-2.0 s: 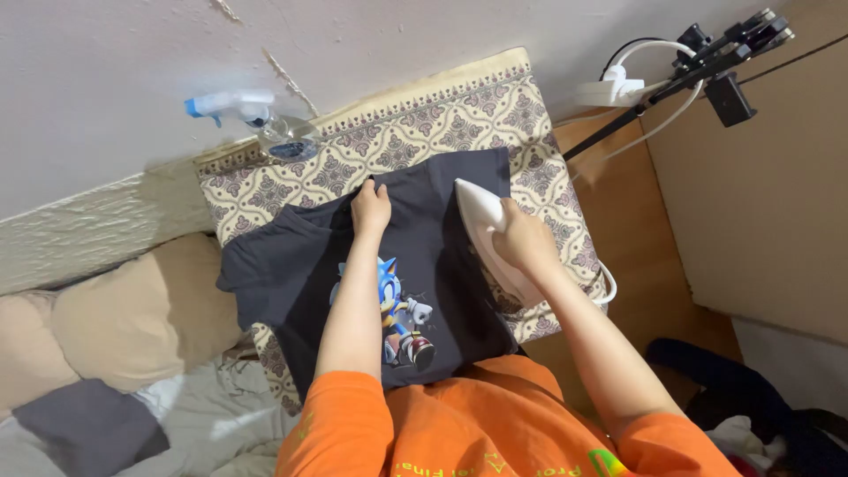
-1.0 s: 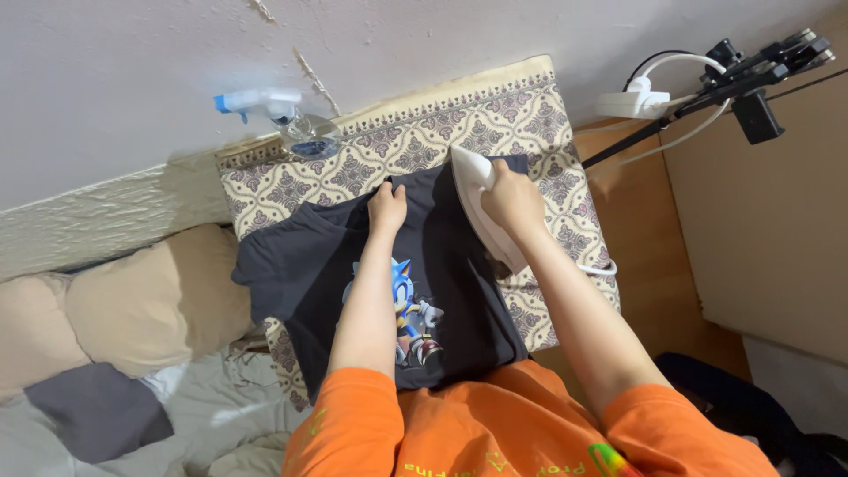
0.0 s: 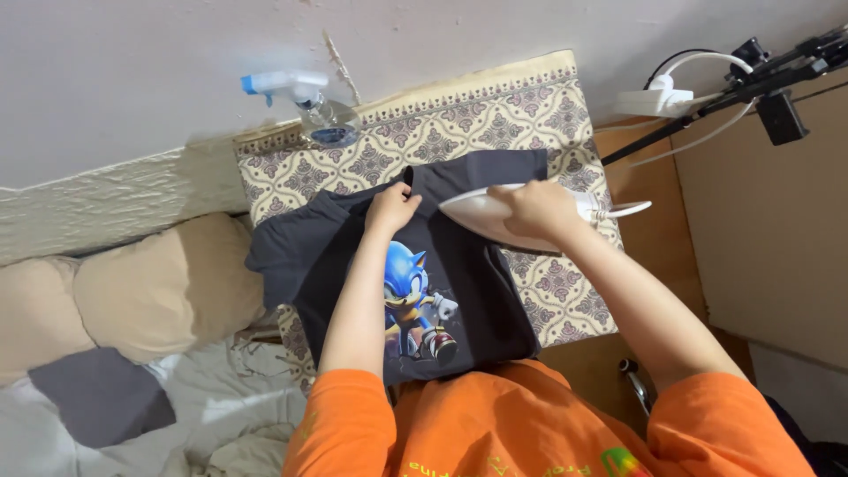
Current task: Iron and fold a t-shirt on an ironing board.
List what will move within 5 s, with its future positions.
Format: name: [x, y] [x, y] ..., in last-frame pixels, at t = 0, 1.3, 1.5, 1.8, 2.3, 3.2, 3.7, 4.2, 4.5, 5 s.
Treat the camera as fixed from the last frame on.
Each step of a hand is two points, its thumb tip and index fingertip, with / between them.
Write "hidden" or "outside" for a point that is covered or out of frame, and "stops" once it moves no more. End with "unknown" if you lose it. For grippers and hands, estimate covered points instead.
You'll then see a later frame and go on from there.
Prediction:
white clothes iron: [510, 217] [511, 207] [512, 202] [498, 198] [489, 189] [490, 190] [491, 194] [481, 189] stops
left hand: [420, 197]/[409, 192] [408, 203]/[402, 200] [408, 203]/[402, 199] [407, 203]/[402, 199] [407, 203]/[400, 190] [404, 214]/[397, 211] [395, 218]/[387, 216] [396, 212]/[386, 212] [383, 204]/[379, 203] [365, 237]/[363, 237]
right hand: [512, 211]/[490, 190] [506, 215]/[494, 189] [508, 192]/[512, 168] [494, 191]/[486, 170] [486, 184]/[478, 164] [492, 192]/[474, 180] [492, 200]/[475, 193] [476, 195]/[465, 190] [473, 180]/[458, 169] [473, 179]/[465, 163]

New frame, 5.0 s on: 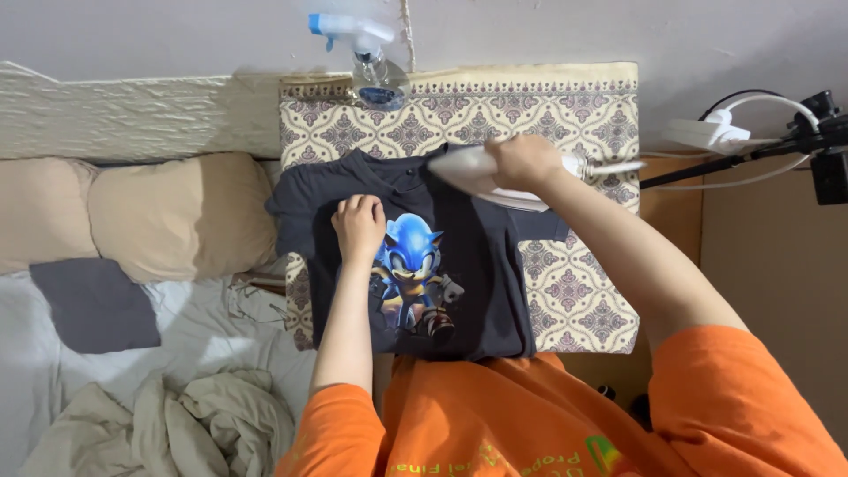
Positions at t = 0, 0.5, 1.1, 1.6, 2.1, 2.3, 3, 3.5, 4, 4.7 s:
white clothes iron: [501, 175] [521, 188] [575, 196] [655, 233] [661, 266] [644, 282] [525, 292] [525, 302] [527, 301] [530, 290]
dark grey Sonic t-shirt: [413, 252] [413, 252] [413, 252] [423, 226] [429, 220] [431, 218] [431, 233] [436, 236] [444, 237] [439, 232]
left hand: [380, 205]/[378, 205] [403, 220]/[401, 219] [445, 215]/[444, 214] [543, 219]/[545, 210] [559, 174]/[553, 169] [558, 174]/[555, 180] [540, 164]/[544, 156] [499, 165]/[501, 158] [538, 145]/[537, 118] [496, 144]/[495, 135]
right hand: [498, 167]/[494, 151] [511, 182]/[519, 158] [573, 181]/[580, 167] [664, 229]/[678, 215] [669, 263]/[682, 249] [656, 275]/[667, 265] [516, 286]/[528, 279] [520, 300]/[530, 289] [516, 300]/[527, 295] [518, 275]/[536, 274]

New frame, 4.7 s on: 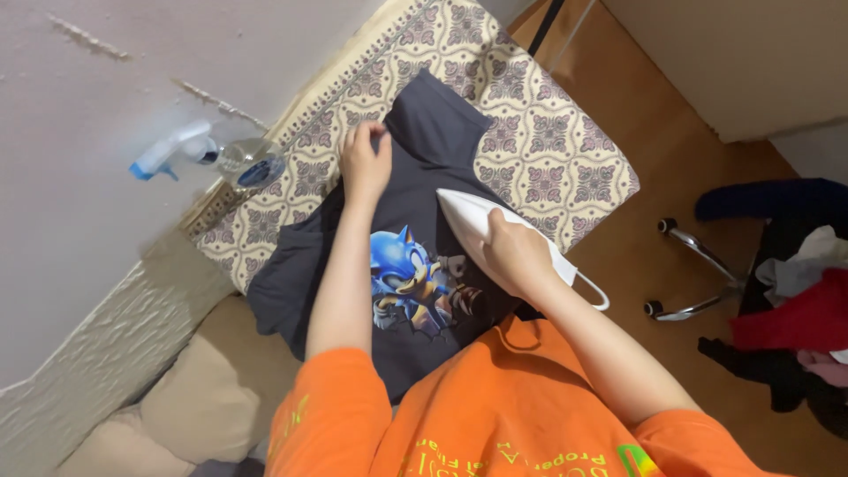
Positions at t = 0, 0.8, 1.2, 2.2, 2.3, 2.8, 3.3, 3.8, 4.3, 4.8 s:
white clothes iron: [504, 242] [489, 217] [494, 210] [465, 197] [466, 201] [486, 242] [502, 240] [512, 247] [505, 244] [483, 228]
dark grey Sonic t-shirt: [395, 245] [401, 233] [409, 235] [387, 241] [385, 244] [385, 244] [380, 234] [383, 230] [385, 237] [382, 246]
left hand: [387, 137]/[380, 130] [390, 136]/[384, 124] [402, 122]/[391, 109] [361, 168]/[359, 166] [370, 192]/[367, 188] [399, 263]/[396, 260] [372, 322]/[363, 320] [352, 336]/[351, 340] [347, 321]/[336, 327] [354, 313]/[343, 309]
right hand: [484, 237]/[499, 225] [464, 209]/[483, 195] [481, 200]/[490, 185] [450, 178]/[461, 162] [457, 180]/[466, 169] [483, 222]/[490, 207] [498, 221]/[501, 204] [501, 228]/[506, 212] [495, 226]/[503, 209] [479, 208]/[483, 191]

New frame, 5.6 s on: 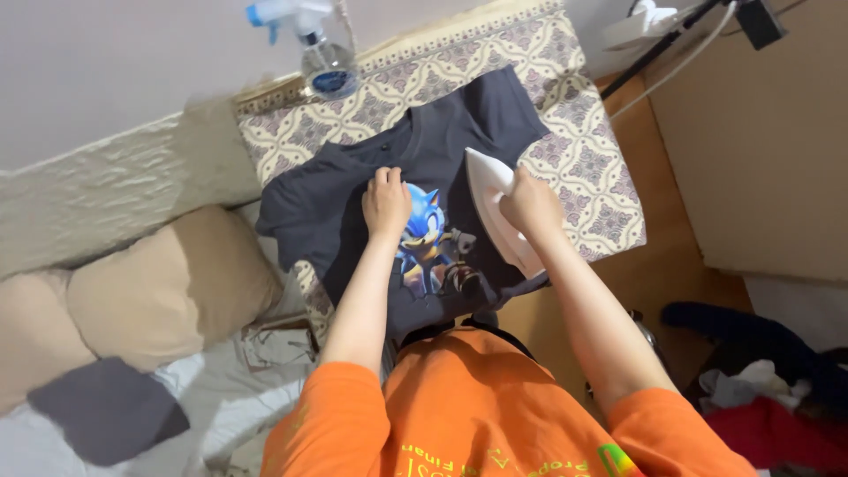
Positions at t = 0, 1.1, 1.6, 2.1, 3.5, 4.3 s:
white clothes iron: [507, 212] [521, 227] [532, 268] [520, 233] [470, 153] [482, 203]
left hand: [405, 184]/[399, 171] [416, 168]/[414, 163] [414, 230]/[409, 226] [393, 247]/[388, 245] [402, 126]/[392, 125] [395, 160]/[387, 158]
right hand: [502, 189]/[517, 182] [519, 216]/[531, 201] [537, 256]/[542, 245] [519, 209]/[528, 198] [463, 129]/[475, 123] [481, 188]/[487, 170]

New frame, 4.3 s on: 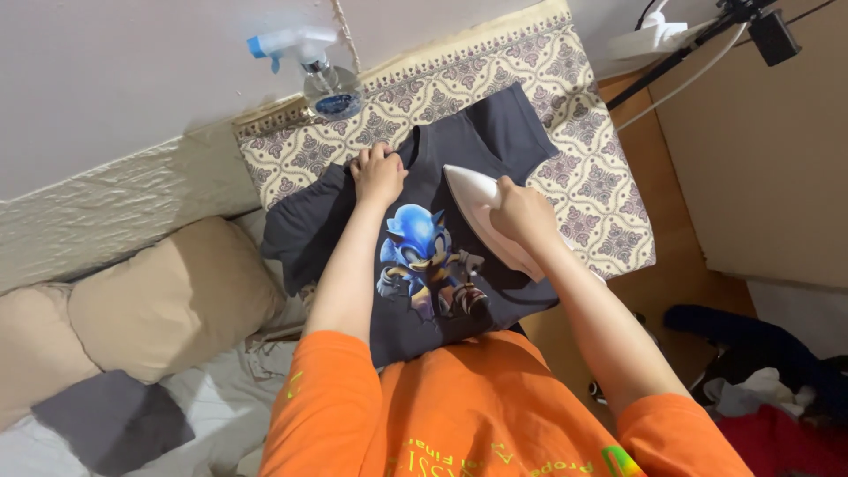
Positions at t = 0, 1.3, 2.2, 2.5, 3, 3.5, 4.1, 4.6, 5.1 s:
white clothes iron: [497, 221] [482, 176] [447, 245] [372, 290] [325, 244] [306, 231] [311, 253] [329, 288] [335, 263]
dark grey Sonic t-shirt: [417, 232] [429, 236] [418, 258] [429, 247] [418, 245] [422, 243] [420, 247] stops
left hand: [407, 174]/[400, 171] [424, 150]/[423, 143] [299, 224]/[286, 211] [277, 225]/[271, 224] [272, 227]/[264, 229] [240, 249]/[238, 252] [254, 281]/[258, 275] [251, 272]/[253, 264] [237, 275]/[238, 266]
right hand: [496, 206]/[502, 188] [486, 156]/[490, 138] [438, 231]/[455, 212] [349, 273]/[366, 258] [303, 229]/[327, 214] [281, 214]/[308, 203] [290, 240]/[309, 221] [306, 287]/[323, 249] [313, 248]/[328, 203]

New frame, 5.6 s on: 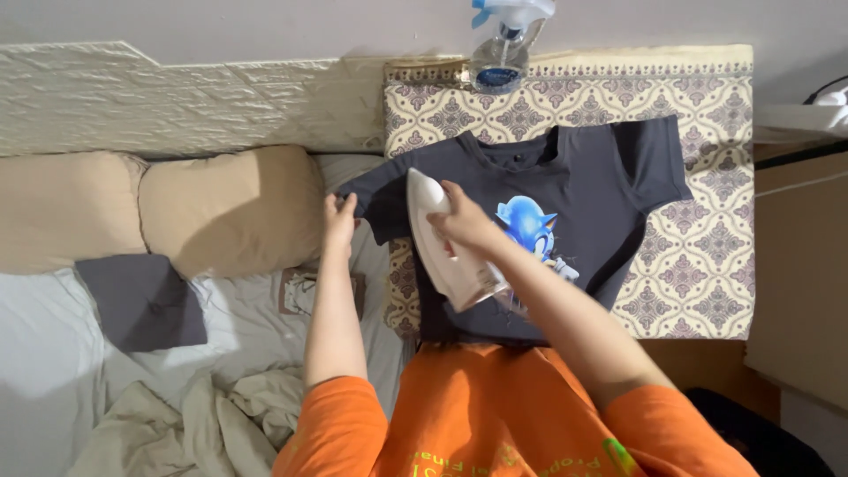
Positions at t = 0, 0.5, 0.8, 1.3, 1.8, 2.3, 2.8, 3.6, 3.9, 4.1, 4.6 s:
white clothes iron: [450, 240] [517, 172] [513, 167] [505, 166] [494, 161] [580, 185] [783, 246] [510, 209] [466, 246] [462, 258] [445, 285]
dark grey Sonic t-shirt: [522, 228] [521, 234] [519, 233] [513, 228] [507, 228] [494, 226] [495, 208] [491, 231] [495, 227] [505, 220] [519, 209]
left hand: [353, 194]/[339, 188] [365, 203]/[351, 201] [363, 209]/[352, 208] [368, 223]/[369, 227] [396, 243]/[399, 252] [409, 238]/[394, 233] [523, 221]/[517, 215] [387, 274]/[371, 275] [394, 284]/[386, 285] [416, 312]/[413, 302] [378, 237]/[379, 239]
right hand: [430, 218]/[443, 181] [511, 181]/[495, 146] [508, 183]/[482, 158] [499, 173]/[482, 156] [483, 164]/[478, 141] [566, 182]/[572, 151] [780, 237]/[778, 210] [489, 206]/[500, 173] [435, 225]/[456, 199] [438, 231]/[453, 208] [432, 271]/[455, 240]

